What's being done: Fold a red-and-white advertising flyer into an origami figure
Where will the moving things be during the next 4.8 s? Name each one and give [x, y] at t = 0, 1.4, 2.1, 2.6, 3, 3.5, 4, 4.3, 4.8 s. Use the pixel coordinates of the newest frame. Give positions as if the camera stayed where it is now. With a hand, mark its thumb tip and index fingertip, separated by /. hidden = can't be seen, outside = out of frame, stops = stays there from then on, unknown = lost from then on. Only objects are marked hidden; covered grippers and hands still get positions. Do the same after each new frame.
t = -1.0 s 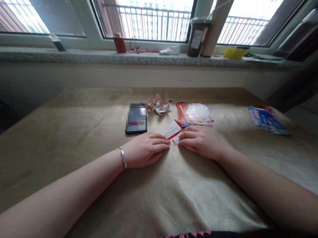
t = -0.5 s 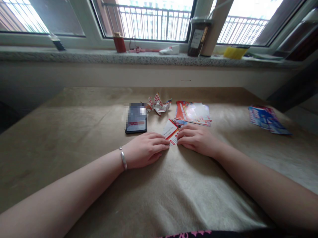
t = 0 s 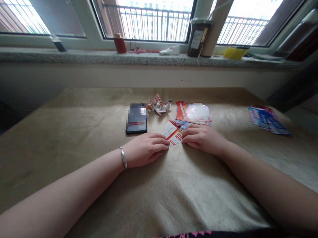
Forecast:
red-and-white folded advertising flyer: [175, 132] [180, 135] [175, 143] [176, 143] [176, 146] [172, 141] [169, 136] [173, 133] [173, 132]
left hand: [161, 152]/[171, 150] [164, 150]/[170, 150] [173, 163]/[176, 141] [171, 161]/[178, 146] [166, 155]/[174, 145] [158, 147]/[163, 144] [149, 145]/[147, 147] [157, 142]/[151, 143] [160, 138]/[158, 128]
right hand: [186, 141]/[182, 144] [195, 138]/[193, 138] [181, 149]/[176, 133] [192, 133]/[187, 137] [189, 148]/[184, 146] [190, 156]/[179, 144] [191, 144]/[184, 145] [190, 139]/[190, 144] [183, 139]/[191, 136]

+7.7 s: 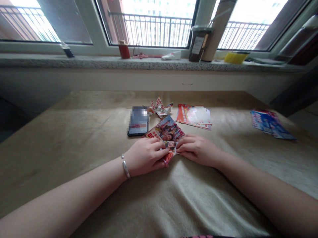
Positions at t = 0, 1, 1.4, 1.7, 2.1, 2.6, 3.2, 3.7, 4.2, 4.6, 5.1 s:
left hand: [169, 164]/[169, 154] [162, 144]/[161, 146] [161, 143]/[159, 145] [161, 142]/[160, 144] [165, 150]/[168, 147] [163, 150]/[166, 146] [163, 150]/[165, 145] [165, 151]/[167, 144] [165, 151]/[167, 145] [166, 155]/[169, 143] [167, 155]/[170, 142]
right hand: [180, 154]/[178, 155] [180, 155]/[174, 149] [181, 150]/[173, 147] [180, 149]/[172, 147] [183, 146]/[177, 145] stops

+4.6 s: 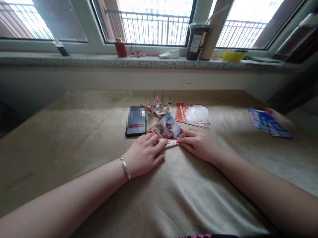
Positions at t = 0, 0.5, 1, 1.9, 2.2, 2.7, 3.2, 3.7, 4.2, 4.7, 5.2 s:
left hand: [165, 156]/[167, 142] [165, 156]/[168, 142] [166, 162]/[170, 144] [167, 164]/[173, 146] [167, 164]/[173, 146] [167, 164]/[173, 148] stops
right hand: [180, 144]/[177, 144] [180, 145]/[177, 145] [180, 145]/[177, 146] [180, 147]/[176, 149] [181, 148]/[174, 149] [180, 149]/[173, 149] [182, 148]/[176, 149] [186, 145]/[180, 147] [190, 144]/[184, 148] [194, 141]/[188, 147] [197, 141]/[190, 146]

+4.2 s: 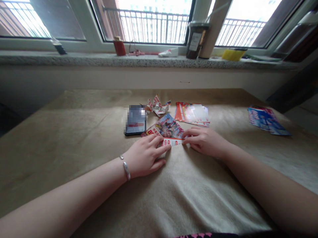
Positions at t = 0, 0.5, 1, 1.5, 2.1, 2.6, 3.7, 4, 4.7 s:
left hand: [166, 161]/[171, 148] [166, 161]/[171, 148] [166, 161]/[171, 148] [166, 161]/[171, 148] [166, 160]/[171, 147] [166, 160]/[171, 147] [168, 160]/[174, 147] [169, 158]/[174, 146] [161, 153]/[167, 150]
right hand: [190, 142]/[184, 146] [194, 139]/[187, 145] [197, 139]/[190, 144] [202, 138]/[194, 144] [191, 137]/[191, 136] [194, 138]/[189, 134] [181, 147]/[173, 148] stops

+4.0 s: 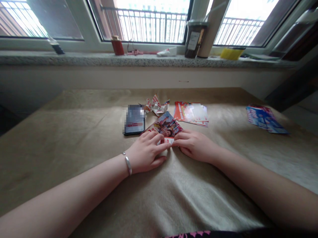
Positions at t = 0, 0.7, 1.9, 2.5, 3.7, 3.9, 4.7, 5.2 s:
red-and-white folded advertising flyer: [166, 132] [166, 132] [166, 133] [166, 133] [170, 134] [175, 139] [175, 138] [173, 133]
left hand: [167, 158]/[172, 146] [159, 152]/[165, 149] [152, 157]/[154, 156] [153, 156]/[152, 157] [159, 150]/[169, 148] [161, 153]/[170, 154] [157, 145]/[165, 139] [160, 153]/[167, 145]
right hand: [180, 146]/[171, 148] [181, 146]/[172, 147] [186, 143]/[178, 147] [194, 139]/[187, 145] [188, 134]/[181, 129] [186, 134]/[180, 125] [185, 133]/[179, 131] [182, 141]/[177, 129]

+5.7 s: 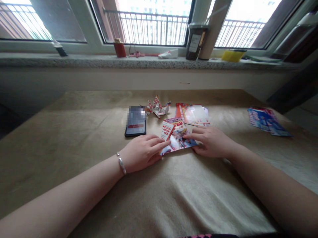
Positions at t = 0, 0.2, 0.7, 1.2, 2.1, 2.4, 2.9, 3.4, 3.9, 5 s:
red-and-white folded advertising flyer: [176, 137] [178, 138] [181, 139] [183, 137] [182, 137] [182, 137] [182, 137] [180, 137] [179, 138] [178, 138]
left hand: [162, 156]/[170, 145] [161, 153]/[170, 147] [163, 165]/[173, 147] [163, 166]/[172, 149] [165, 163]/[173, 149] [166, 162]/[175, 149] [166, 163]/[176, 151] [167, 162]/[177, 150] [166, 159]/[175, 153] [166, 158]/[174, 153]
right hand: [195, 146]/[183, 140] [192, 147]/[183, 144] [190, 151]/[189, 153] [188, 143]/[189, 145] [187, 139]/[187, 140] [188, 137]/[189, 138] [187, 136]/[187, 135] [179, 144]/[177, 142] [178, 144]/[179, 144] [176, 144]/[177, 143]

